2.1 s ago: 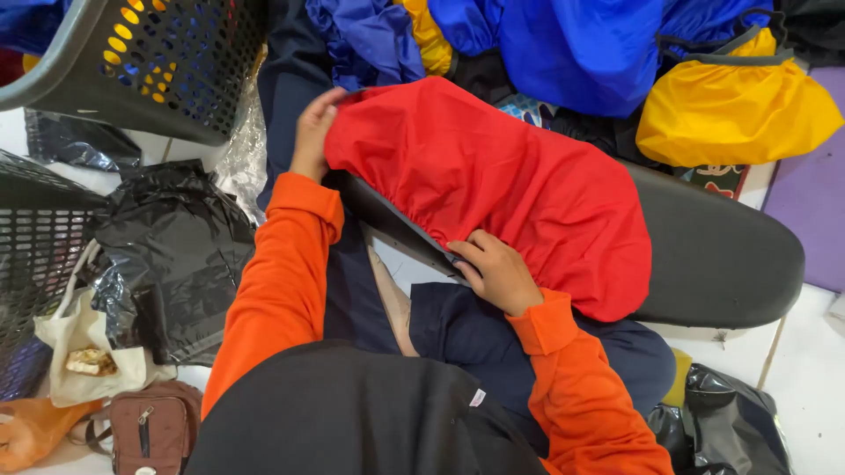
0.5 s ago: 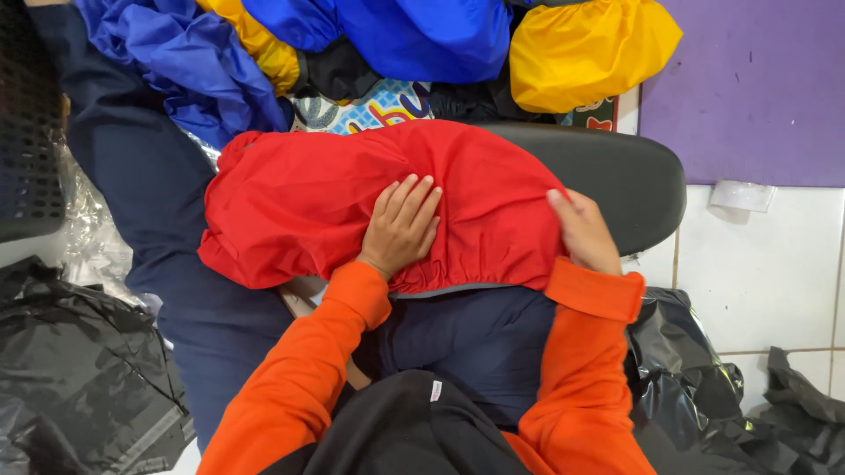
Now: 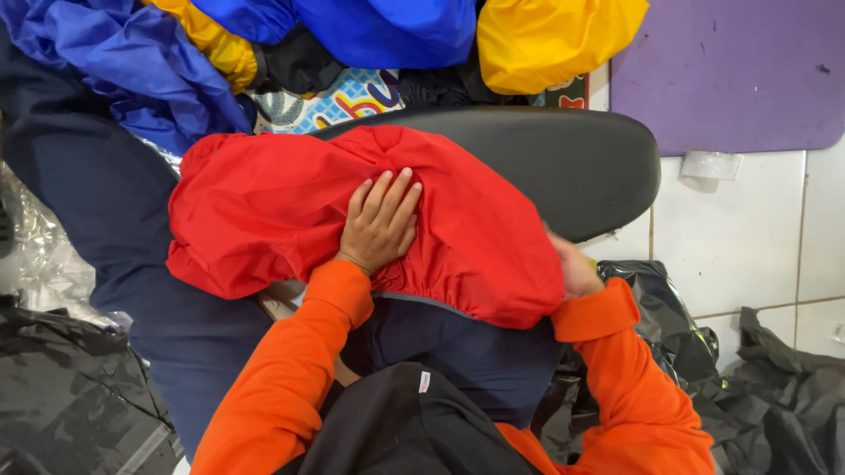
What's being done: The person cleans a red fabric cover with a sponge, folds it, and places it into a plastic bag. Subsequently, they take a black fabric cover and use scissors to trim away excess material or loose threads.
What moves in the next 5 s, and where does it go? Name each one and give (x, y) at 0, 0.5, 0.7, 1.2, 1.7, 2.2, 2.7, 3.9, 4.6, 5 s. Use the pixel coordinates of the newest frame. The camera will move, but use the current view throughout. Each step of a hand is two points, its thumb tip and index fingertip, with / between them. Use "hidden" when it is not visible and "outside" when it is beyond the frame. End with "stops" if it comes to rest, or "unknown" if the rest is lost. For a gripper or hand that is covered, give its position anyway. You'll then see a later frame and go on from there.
red fabric cover: (367, 218) (381, 225) (401, 210) (416, 199) (414, 203) (412, 213) (406, 203) (395, 200) (411, 197) (406, 199)
yellow sponge: (586, 286) (586, 286) (586, 286) (586, 286) (586, 286) (586, 286) (586, 286) (498, 200) (426, 215) (541, 153)
left hand: (414, 215)/(422, 181) (423, 228)/(447, 200) (429, 227)/(451, 199) (437, 240)/(442, 205) (444, 247)/(437, 205) (429, 309)/(460, 241) (464, 297)/(452, 256) (429, 249)/(401, 181) (425, 242)/(404, 180) (423, 237)/(402, 180)
right hand: (572, 223)/(526, 229) (564, 241)/(554, 233) (628, 184)/(615, 193) (687, 137)/(694, 139) (654, 174)/(670, 192) (661, 195)/(656, 205) (659, 183)/(662, 187) (487, 224)/(514, 171) (420, 228)/(422, 178) (534, 153)/(602, 130)

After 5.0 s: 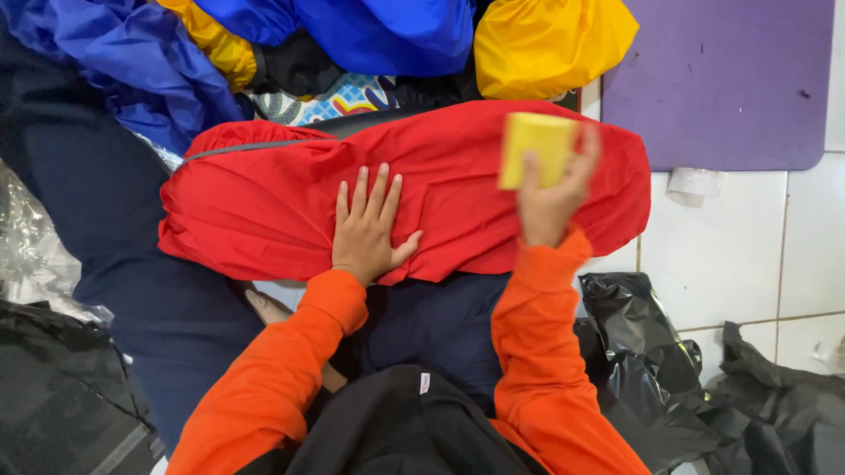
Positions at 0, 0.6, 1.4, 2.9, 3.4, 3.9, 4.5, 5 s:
red fabric cover: (404, 194) (400, 191) (412, 191) (422, 187) (398, 195) (389, 194) (389, 185) (386, 192)
yellow sponge: (536, 150) (528, 154) (345, 195) (446, 154) (446, 157) (391, 199) (433, 202) (381, 218)
left hand: (421, 232)/(401, 175) (414, 228)/(397, 173) (337, 229)/(300, 171) (262, 198)/(201, 175) (255, 204)/(192, 175) (345, 200)/(329, 159) (346, 237)/(305, 163) (385, 274)/(395, 244)
right hand: (530, 150)/(595, 127) (524, 153)/(579, 125) (353, 199)/(360, 153) (436, 146)/(469, 131) (444, 153)/(469, 121) (384, 198)/(394, 156) (430, 200)/(455, 170) (384, 222)/(400, 195)

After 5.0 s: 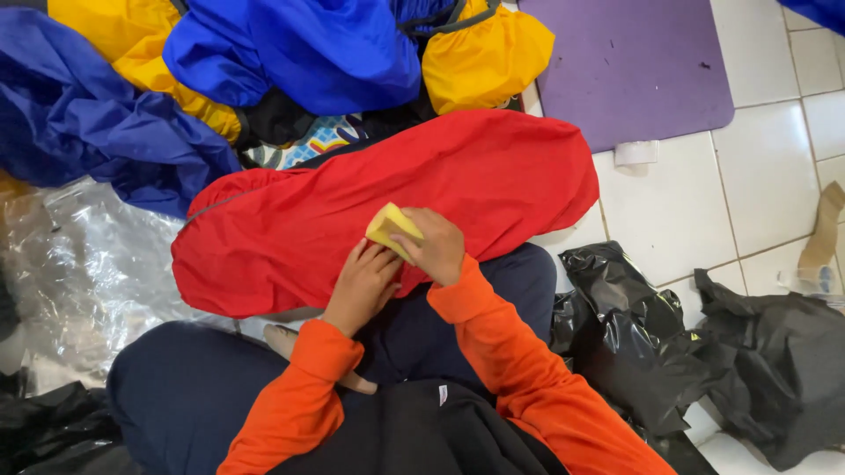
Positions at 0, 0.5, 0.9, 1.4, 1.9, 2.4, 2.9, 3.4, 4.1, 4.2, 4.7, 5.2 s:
red fabric cover: (385, 211) (381, 210) (391, 215) (399, 211) (376, 220) (377, 217) (390, 212) (393, 209) (405, 211) (402, 214) (396, 216) (395, 209)
yellow sponge: (393, 231) (493, 187) (578, 162) (345, 224) (422, 185) (599, 172) (532, 191) (436, 214) (448, 165) (531, 139) (451, 216) (362, 250)
left hand: (398, 287)/(403, 257) (396, 272)/(386, 266) (350, 276)/(299, 201) (332, 278)/(267, 200) (328, 282)/(262, 201) (336, 275)/(267, 199) (334, 273)/(276, 201) (358, 249)/(354, 245) (356, 258)/(352, 260) (354, 258)/(349, 259) (356, 275)/(329, 209) (253, 234)/(192, 199)
right hand: (391, 238)/(401, 210) (477, 184)/(514, 172) (573, 161)/(598, 153) (341, 226)/(354, 209) (410, 182)/(437, 169) (600, 171)/(615, 174) (526, 189)/(540, 187) (432, 219)/(443, 214) (437, 168)/(462, 161) (530, 134)/(549, 139) (448, 217)/(469, 213) (348, 257)/(373, 237)

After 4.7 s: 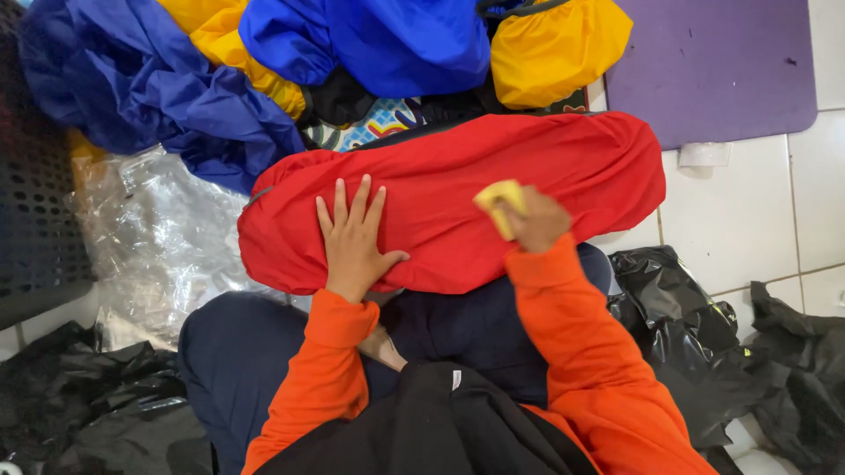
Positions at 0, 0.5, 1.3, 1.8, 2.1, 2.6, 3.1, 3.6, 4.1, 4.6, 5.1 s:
red fabric cover: (449, 202) (454, 195) (445, 190) (450, 197) (449, 198) (447, 200) (460, 205) (501, 219) (507, 207) (506, 205) (527, 199)
yellow sponge: (500, 206) (412, 235) (416, 150) (456, 226) (450, 231) (450, 230) (452, 230) (559, 225) (634, 263) (614, 251) (614, 251)
left hand: (405, 259)/(383, 191) (311, 212)/(258, 173) (241, 207)/(247, 214) (233, 213)/(246, 219) (231, 214)/(252, 223) (214, 214)/(236, 221) (242, 199)/(267, 214) (360, 236)/(368, 261) (351, 205)/(375, 192) (461, 260)/(461, 217) (435, 219)/(416, 230)
right hand: (499, 207)/(519, 204) (399, 240)/(425, 222) (410, 147)/(437, 138) (453, 221)/(475, 224) (448, 225)/(468, 228) (449, 228)/(468, 231) (449, 231)/(468, 232) (555, 220)/(567, 218) (639, 256)/(647, 264) (652, 172)/(651, 158) (727, 153)/(717, 154)

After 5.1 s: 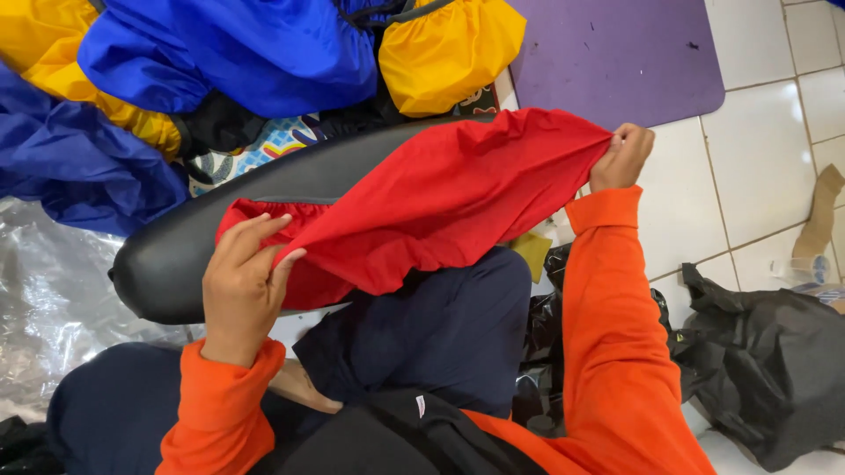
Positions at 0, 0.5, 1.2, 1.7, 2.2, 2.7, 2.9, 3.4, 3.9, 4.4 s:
red fabric cover: (422, 205) (406, 283) (339, 179) (321, 193) (279, 178) (333, 193) (315, 200) (344, 195) (338, 205) (335, 201)
yellow sponge: (532, 253) (532, 253) (532, 253) (532, 253) (532, 253) (532, 253) (531, 229) (645, 212) (478, 152) (427, 162)
left hand: (303, 244)/(290, 256) (148, 319)/(172, 316) (287, 290)/(285, 256) (177, 265)/(198, 280) outside (184, 393)/(198, 347) (343, 287)/(344, 245) (398, 286)/(409, 226) (399, 283)/(395, 232) (400, 282)/(396, 231)
right hand: (622, 136)/(615, 137) (691, 115)/(694, 105) (505, 188)/(518, 157) (565, 142)/(575, 117) (612, 99)/(647, 90) (553, 242)/(576, 197) (537, 223)/(562, 214) (650, 197)/(689, 204) (471, 152)/(498, 131) (422, 163)/(449, 136)

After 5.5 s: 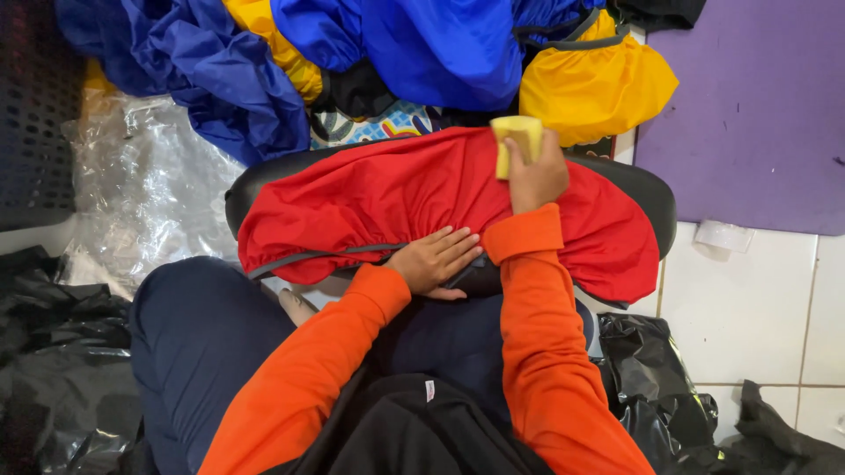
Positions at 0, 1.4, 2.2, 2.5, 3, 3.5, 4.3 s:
red fabric cover: (442, 201) (436, 205) (475, 203) (428, 200) (414, 213) stops
yellow sponge: (516, 144) (387, 197) (375, 162) (574, 213) (615, 241) (646, 267) (622, 302)
left hand: (467, 293)/(482, 247) (411, 286)/(414, 258) (417, 285)/(418, 260) (420, 294)/(415, 263) (511, 288)/(526, 241) (511, 284)/(527, 239) (500, 278)/(530, 260)
right hand: (503, 139)/(535, 132) (391, 196)/(419, 180) (381, 158)/(410, 147) (583, 199)/(617, 208) (608, 238)/(635, 240) (639, 255)/(668, 268) (627, 295)/(624, 275)

